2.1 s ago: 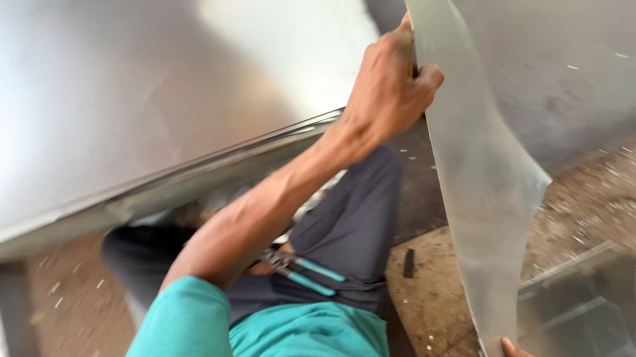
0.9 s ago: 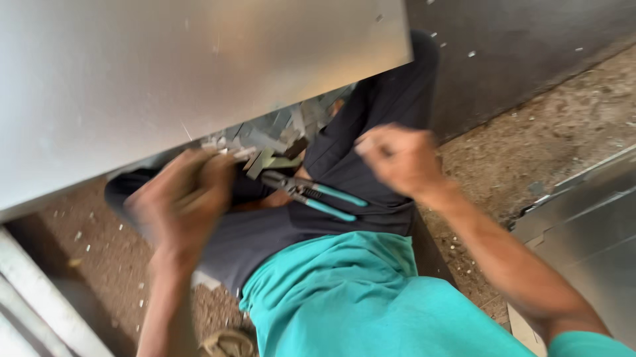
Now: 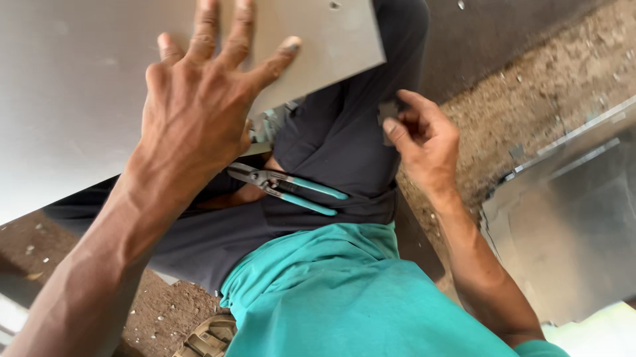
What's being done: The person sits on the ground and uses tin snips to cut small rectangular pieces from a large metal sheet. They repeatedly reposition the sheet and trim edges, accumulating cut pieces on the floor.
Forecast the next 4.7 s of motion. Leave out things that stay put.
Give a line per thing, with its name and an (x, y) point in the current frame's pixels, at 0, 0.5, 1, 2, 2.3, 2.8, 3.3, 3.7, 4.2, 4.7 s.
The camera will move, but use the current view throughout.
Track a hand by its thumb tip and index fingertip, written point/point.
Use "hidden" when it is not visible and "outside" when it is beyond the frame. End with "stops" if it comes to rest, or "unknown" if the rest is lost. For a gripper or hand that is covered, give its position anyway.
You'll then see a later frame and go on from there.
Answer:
large metal sheet: (109, 69) (113, 64) (124, 60) (96, 150) (70, 228) (83, 285) (60, 310) (64, 223) (143, 139) (121, 120)
teal-handled tin snips: (280, 184) (280, 184) (280, 184) (274, 194) (363, 210) (274, 203) (276, 197) (307, 174) (319, 170) (314, 158)
small rusty metal marking gauge: (389, 117) (392, 92) (396, 64) (367, 115) stops
left hand: (239, 102)/(290, 51) (251, 98)/(290, 46) (259, 113)/(297, 52) (242, 93)/(265, 81) (154, 217)/(160, 206) (225, 240)/(231, 210) (209, 251)/(210, 223) (228, 179)/(241, 170) (270, 141)/(280, 131) (276, 142)/(282, 137)
right hand: (387, 117)/(399, 94) (291, 97)/(297, 83) (404, 85)/(401, 61) (297, 203)/(310, 180) (398, 220)/(390, 209) (361, 206)/(328, 189) (352, 194)/(344, 186) (347, 225)/(325, 196) (338, 238)/(316, 202) (328, 216)/(319, 205)

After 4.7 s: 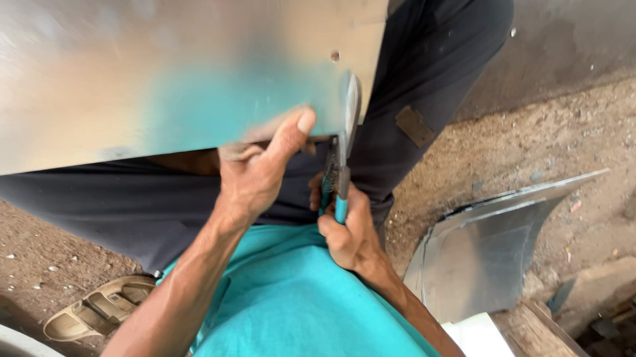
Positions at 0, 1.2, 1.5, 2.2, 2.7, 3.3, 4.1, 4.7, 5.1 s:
large metal sheet: (179, 69) (94, 29) (86, 29) outside (138, 0) (106, 102) (82, 99) (76, 56) (117, 58)
teal-handled tin snips: (341, 154) (399, 150) (405, 154) (331, 115) (343, 147) (308, 132) (291, 123) (343, 130) (332, 124)
left hand: (307, 122)/(313, 116) (404, 23)/outside (316, 119)/(297, 102) (344, 53)/(340, 40) (309, 76)/(306, 68) (189, 169)/(156, 131) (165, 185)/(136, 143) (247, 83)/(252, 65) (295, 77)/(299, 55)
right hand: (326, 217)/(316, 199) (380, 202)/(376, 196) (381, 203)/(374, 195) (306, 184)/(299, 165) (328, 216)/(314, 195) (367, 176)/(334, 147) (345, 155)/(346, 146) (341, 211)/(322, 181) (325, 206)/(319, 190)

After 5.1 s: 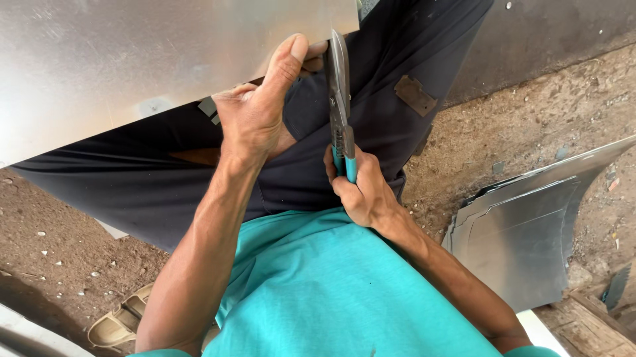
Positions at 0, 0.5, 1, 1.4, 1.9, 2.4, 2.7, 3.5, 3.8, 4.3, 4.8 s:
large metal sheet: (149, 50) (133, 69) (123, 71) (132, 46) (123, 59) (119, 34) (113, 30) (69, 66) (63, 87) (28, 72) (34, 73)
teal-handled tin snips: (340, 111) (335, 127) (350, 109) (321, 107) (360, 101) (334, 106) (339, 93) (306, 110) (283, 99) (295, 100) (284, 95)
left hand: (299, 55)/(301, 39) (252, 79)/(250, 67) (251, 68)/(253, 56) (287, 56)/(286, 46) (259, 64)/(264, 55) (285, 41)/(281, 31) (283, 39)/(282, 31) (108, 91)/(112, 79) (125, 102)/(138, 84) (195, 45)/(190, 31) (211, 41)/(213, 29)
right hand: (340, 184)/(333, 172) (356, 191)/(340, 168) (366, 171)/(353, 155) (308, 178)/(302, 163) (391, 163)/(376, 147) (332, 183)/(317, 153) (347, 157)/(345, 144) (343, 174)/(320, 154) (324, 153)/(308, 138) (288, 185)/(273, 158) (271, 160)/(277, 151)

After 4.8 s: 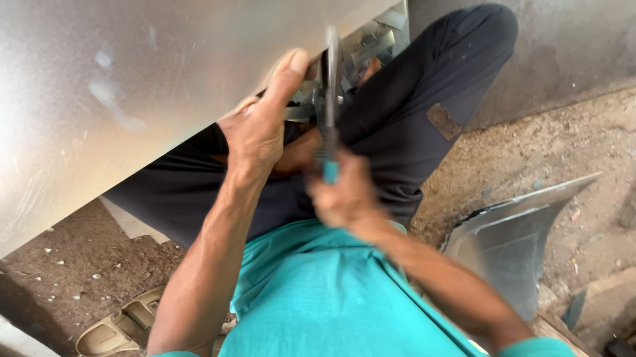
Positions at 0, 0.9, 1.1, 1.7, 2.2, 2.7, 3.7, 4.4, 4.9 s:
large metal sheet: (139, 74) (161, 78) (107, 95) (45, 190) (42, 197) (87, 154) (101, 139) (185, 71) (160, 50)
teal-handled tin snips: (329, 114) (368, 105) (346, 132) (195, 171) (189, 159) (268, 156) (362, 175) stops
small rusty metal marking gauge: (444, 121) (444, 121) (444, 121) (444, 121) (444, 121) (444, 121) (449, 131) (377, 58) (380, 56)
left hand: (295, 64)/(289, 53) outside outside (89, 192)/(106, 172) (89, 202)/(104, 179) (224, 116)/(219, 99) (62, 245)/(65, 249) (292, 120)/(306, 141) (300, 118)/(311, 128)
right hand: (318, 171)/(324, 163) (385, 151)/(379, 144) (367, 158)/(360, 150) (298, 168)/(278, 153) (289, 149)/(281, 137) (309, 212)/(298, 195) (428, 145)/(446, 125) (388, 68)/(388, 63) (393, 64)/(385, 62)

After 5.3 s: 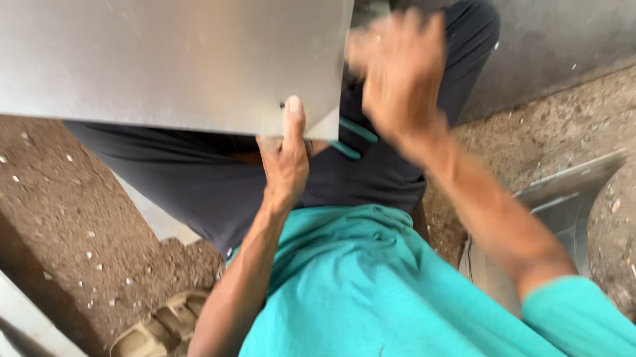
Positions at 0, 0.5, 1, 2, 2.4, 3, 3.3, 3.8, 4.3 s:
large metal sheet: (179, 60) (179, 65) (170, 63) (228, 43) (287, 37) (297, 42) (281, 49) (190, 71) (188, 80)
teal-handled tin snips: (350, 137) (350, 137) (350, 137) (416, 174) (414, 156) (398, 129) (409, 156) (294, 138) (284, 134)
small rusty metal marking gauge: (372, 40) (398, 48) (393, 84) (387, 126) stops
left hand: (295, 100)/(307, 95) (294, 103)/(306, 125) (293, 99)/(304, 112) (262, 87)/(265, 94) (384, 64)/(382, 69) (383, 73)/(381, 75) (367, 75)/(362, 72) (202, 136)/(202, 133) (207, 142)/(213, 145)
right hand: (372, 60)/(352, 55) (385, 58)/(372, 45) (360, 72)/(343, 68) (413, 199)/(411, 205) (412, 203)/(393, 175) (395, 179)/(383, 173) (407, 196)/(395, 189) (341, 168)/(318, 156) (329, 159)/(314, 155)

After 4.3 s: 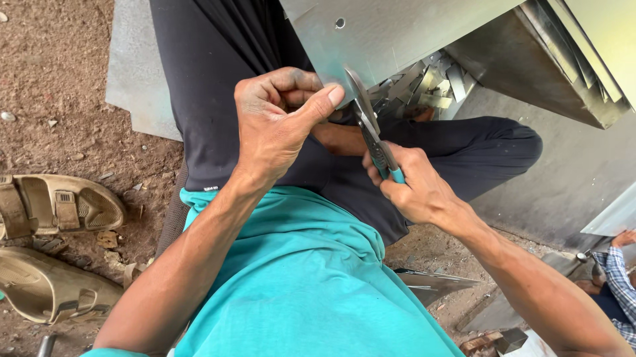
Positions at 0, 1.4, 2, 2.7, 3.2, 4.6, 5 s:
large metal sheet: (383, 25) (399, 17) outside (363, 8) (428, 69) (362, 39) (340, 17)
teal-handled tin snips: (374, 134) (428, 170) (386, 80) (403, 172) (424, 190) (387, 137) (378, 206)
left hand: (336, 91)/(330, 95) (371, 110)/(367, 85) (270, 56)/(284, 43) (387, 110)/(383, 97) (451, 150)/(444, 145) (365, 105)/(359, 97) (398, 90)/(385, 81)
right hand: (385, 182)/(370, 166) (426, 202)/(420, 196) (421, 130)/(395, 115) (391, 217)/(376, 187) (396, 229)/(394, 188) (404, 181)/(393, 173) (394, 241)/(403, 234)

